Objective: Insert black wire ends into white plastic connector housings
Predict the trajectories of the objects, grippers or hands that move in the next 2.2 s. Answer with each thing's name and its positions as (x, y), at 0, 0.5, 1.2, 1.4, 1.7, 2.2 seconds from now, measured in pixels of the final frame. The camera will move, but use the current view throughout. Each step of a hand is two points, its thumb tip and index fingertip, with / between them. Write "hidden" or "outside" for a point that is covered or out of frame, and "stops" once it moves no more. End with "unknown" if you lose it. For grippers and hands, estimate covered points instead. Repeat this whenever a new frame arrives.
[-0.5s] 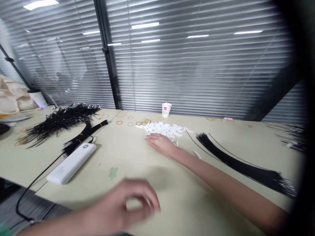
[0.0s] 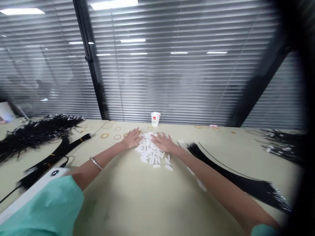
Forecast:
pile of white plastic connector housings: (152, 149) (152, 162) (152, 166) (152, 169) (151, 167) (151, 171)
left hand: (143, 138)/(143, 133) (144, 146)/(146, 139) (152, 143)/(155, 137) (151, 149)/(153, 140) (137, 140)/(140, 133) (144, 151)/(146, 141)
right hand: (156, 143)/(155, 137) (153, 145)/(150, 137) (152, 143)/(151, 136) (150, 148)/(150, 138) (157, 141)/(154, 133) (149, 151)/(145, 141)

